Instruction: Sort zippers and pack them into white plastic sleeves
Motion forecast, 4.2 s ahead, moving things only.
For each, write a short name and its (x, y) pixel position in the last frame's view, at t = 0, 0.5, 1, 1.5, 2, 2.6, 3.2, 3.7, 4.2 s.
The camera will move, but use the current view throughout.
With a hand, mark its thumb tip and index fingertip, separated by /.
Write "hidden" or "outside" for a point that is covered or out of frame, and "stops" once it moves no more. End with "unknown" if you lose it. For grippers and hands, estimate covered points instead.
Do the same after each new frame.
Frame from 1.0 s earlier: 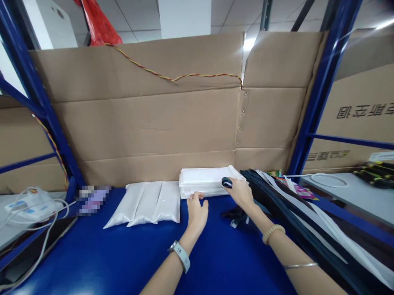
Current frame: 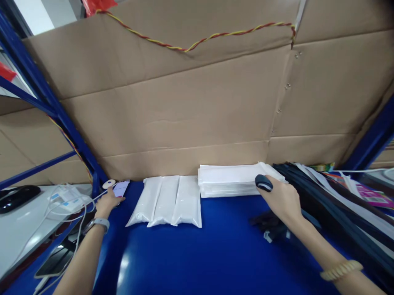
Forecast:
folded bundle of dark zippers: (271, 213) (276, 219) (278, 219) (275, 222) (247, 235) (252, 228) (265, 204) (255, 197) (246, 209)
smartphone with lit screen: (120, 189) (126, 208) (100, 238) stops
white plastic sleeve: (235, 174) (235, 174) (235, 174) (235, 174) (215, 190) (217, 184) (216, 183) (215, 180) (179, 171)
white plastic sleeve: hidden hidden hidden hidden (206, 178) (212, 178) (235, 165) (243, 168) (243, 168)
left hand: (128, 195)/(115, 189) (126, 218)/(116, 202) (100, 254)/(86, 233) (187, 224)/(189, 217) (214, 206)/(214, 191) (222, 209)/(218, 191) (233, 184)/(232, 180) (219, 179)/(218, 170) (197, 182)/(195, 170)
right hand: (260, 185)/(262, 185) (259, 189)/(263, 189) (260, 190)/(265, 187) (255, 191)/(261, 193) (228, 213)/(233, 210) (231, 200)/(235, 198) (255, 197)/(249, 190) (250, 197)/(245, 194) (227, 210)/(224, 198)

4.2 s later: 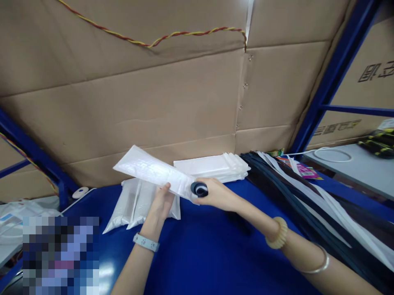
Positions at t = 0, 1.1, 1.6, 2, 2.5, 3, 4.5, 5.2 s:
folded bundle of dark zippers: (212, 199) (211, 206) (212, 206) (184, 186) (194, 189) (195, 184) (217, 207) (216, 207)
white plastic sleeve: (155, 172) (155, 174) (158, 173) (125, 176) (154, 177) (159, 177) (176, 209) (177, 210)
left hand: (170, 181)/(169, 170) (185, 183)/(181, 174) (189, 185)/(183, 178) (154, 179)/(153, 175) (179, 184)/(180, 181) (149, 182)/(130, 173) (196, 210)/(205, 195) (197, 213)/(201, 192)
right hand: (197, 202)/(195, 193) (194, 205)/(191, 174) (196, 208)/(191, 173) (193, 198)/(187, 193) (189, 195)/(193, 199) (189, 193)/(187, 189) (221, 211)/(216, 209) (214, 215)/(213, 212)

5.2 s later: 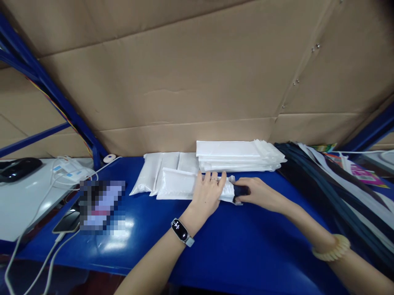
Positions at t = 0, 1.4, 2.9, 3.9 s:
white plastic sleeve: (193, 186) (198, 181) (181, 204) (182, 202)
left hand: (219, 192)/(226, 173) (218, 181)/(215, 161) (179, 164)/(182, 160) (183, 162)/(184, 163)
right hand: (237, 198)/(236, 194) (238, 172)/(235, 165) (196, 177)/(188, 162) (205, 235)/(173, 225)

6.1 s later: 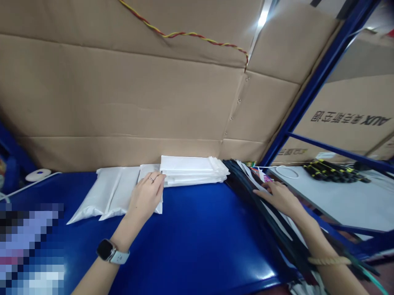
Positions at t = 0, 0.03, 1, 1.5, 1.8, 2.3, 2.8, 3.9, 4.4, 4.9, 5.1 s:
bunch of dark and grey zippers: hidden hidden hidden (292, 160) (265, 173) (198, 236) (194, 232) (201, 234) (210, 234) (246, 224) (251, 231)
left hand: (162, 182)/(167, 178) (164, 183)/(169, 179) (172, 188)/(176, 186) (191, 187)/(195, 187) (201, 177)/(219, 189) (185, 181)/(186, 184) (196, 192)/(197, 190) (200, 191)/(202, 192) (189, 196)/(193, 194) (190, 208)/(196, 207) (192, 209)/(196, 210)

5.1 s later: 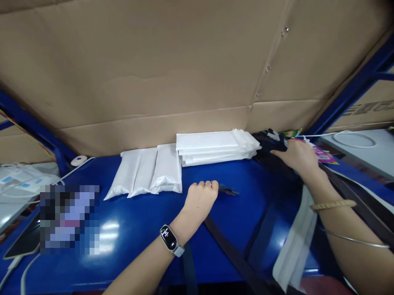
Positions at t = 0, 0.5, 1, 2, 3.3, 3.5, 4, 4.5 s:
bunch of dark and grey zippers: (286, 213) (290, 215) (294, 215) (283, 205) (226, 217) (226, 216) (229, 215) (226, 218)
left hand: (211, 189)/(216, 190) (211, 167)/(216, 175) (208, 166)/(214, 169) (200, 166)/(203, 170) (220, 175)/(223, 182) (215, 170)/(218, 183) (217, 173)/(220, 191) (221, 176)/(222, 172)
right hand: (273, 151)/(284, 148) (280, 147)/(290, 147) (287, 146)/(296, 145) (253, 145)/(254, 146) (221, 166)/(218, 177) (226, 161)/(222, 175) (220, 166)/(223, 180) (221, 167)/(206, 171)

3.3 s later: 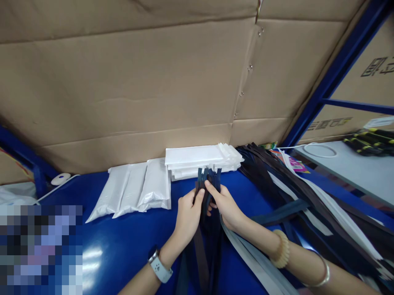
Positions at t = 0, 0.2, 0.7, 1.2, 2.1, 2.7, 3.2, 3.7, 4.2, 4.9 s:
bunch of dark and grey zippers: (212, 234) (212, 233) (215, 231) (213, 234) (214, 232) (242, 203) (259, 184) (247, 185) stops
left hand: (205, 190)/(209, 198) (200, 186)/(204, 198) (202, 189)/(207, 207) (207, 192)/(209, 187) (225, 216)/(219, 196) (218, 217)/(221, 215) (161, 175)/(166, 172) (186, 202)/(187, 201) (186, 203)/(187, 203) (190, 199)/(195, 200)
right hand: (206, 182)/(204, 192) (210, 178)/(208, 190) (205, 182)/(209, 195) (205, 183)/(193, 187) (202, 154)/(202, 164) unknown

